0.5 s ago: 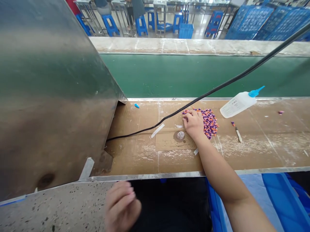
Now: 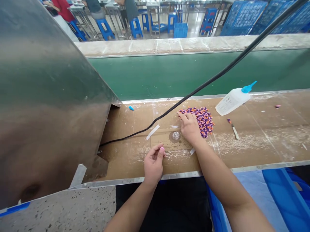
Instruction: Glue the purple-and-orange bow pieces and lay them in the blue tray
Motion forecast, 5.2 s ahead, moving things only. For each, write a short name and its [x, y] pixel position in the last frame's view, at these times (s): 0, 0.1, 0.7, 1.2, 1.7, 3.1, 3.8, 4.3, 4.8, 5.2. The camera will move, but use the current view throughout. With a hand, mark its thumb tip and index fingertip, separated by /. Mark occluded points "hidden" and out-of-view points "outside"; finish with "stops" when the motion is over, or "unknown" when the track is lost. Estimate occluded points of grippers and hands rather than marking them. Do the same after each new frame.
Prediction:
purple-and-orange bow piece: hidden [179, 117] [178, 133] [176, 133] [177, 135] [166, 152] stops
left hand: [163, 148]/[164, 146] [162, 148]/[164, 147] [163, 152]/[165, 150] [163, 151]/[165, 148] [165, 153]/[167, 149] [162, 152]/[162, 150] [164, 153]/[164, 151] [166, 154]/[168, 152] stops
right hand: [182, 120]/[176, 115] [182, 120]/[177, 117] [179, 132]/[176, 134] [177, 134]/[174, 137] [179, 137]/[175, 138] [169, 154]/[166, 152] [168, 153]/[164, 152] [169, 154]/[166, 153] stops

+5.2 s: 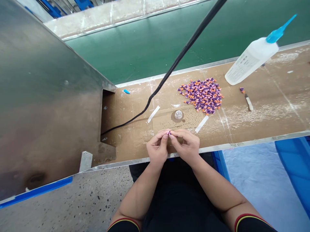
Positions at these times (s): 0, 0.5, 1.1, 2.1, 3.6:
small pink plastic piece: [168, 132] [169, 132] [172, 130] [169, 132] outside
purple-and-orange bow piece: [170, 133] [170, 133] [174, 132] [172, 134] [306, 162]
left hand: [167, 134]/[170, 132] [168, 134]/[170, 132] [168, 135]/[170, 127] [166, 134]/[167, 129] [163, 139]/[168, 137]
right hand: [171, 134]/[168, 135] [171, 134]/[168, 135] [174, 132]/[172, 133] [172, 134]/[169, 135] outside/[291, 146]

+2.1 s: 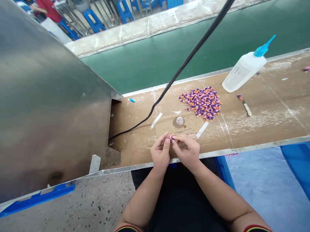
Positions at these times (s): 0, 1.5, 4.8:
small pink plastic piece: [171, 137] outside hidden
purple-and-orange bow piece: [174, 139] [309, 167] hidden
left hand: [168, 139]/[169, 135] [165, 143]/[170, 142] [135, 169]/[136, 168]
right hand: [174, 139]/[171, 139] outside/[293, 150] [183, 114]/[181, 114]

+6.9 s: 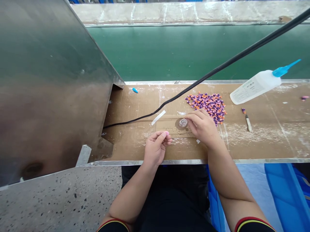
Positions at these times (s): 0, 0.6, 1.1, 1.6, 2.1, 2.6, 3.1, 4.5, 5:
small pink plastic piece: [167, 133] [170, 136] [168, 138] [169, 138] [170, 138] [169, 138] [174, 137] [171, 138] [239, 152]
purple-and-orange bow piece: [184, 118] [174, 139] [171, 139] [171, 139] [172, 140] [172, 140] [175, 139] [171, 140] [242, 155]
left hand: [168, 132]/[167, 134] [170, 138]/[169, 136] [167, 139]/[166, 139] [166, 139]/[167, 138] [167, 139]/[170, 139] [167, 140]/[170, 137] [172, 141]/[175, 138] [170, 141]/[170, 140] [166, 137]/[168, 134]
right hand: [188, 118]/[183, 118] [178, 140]/[173, 138] [172, 141]/[170, 140] [172, 140]/[170, 139] [173, 141]/[170, 140] [174, 141]/[172, 141] [176, 140]/[173, 140] [172, 143]/[170, 142] [241, 156]/[244, 158]

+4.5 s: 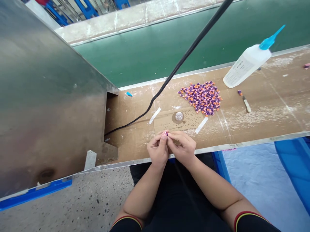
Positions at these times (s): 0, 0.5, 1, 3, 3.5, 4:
small pink plastic piece: [166, 132] [235, 134] [243, 146] hidden hidden hidden
purple-and-orange bow piece: [167, 134] [239, 137] [244, 148] hidden hidden hidden
left hand: [165, 135]/[167, 135] [161, 132]/[163, 129] [165, 133]/[168, 133] unknown
right hand: [168, 137]/[165, 136] [239, 138]/[241, 140] [240, 142]/[241, 146] [182, 95]/[181, 95] [182, 97]/[180, 96] [178, 102]/[176, 104]

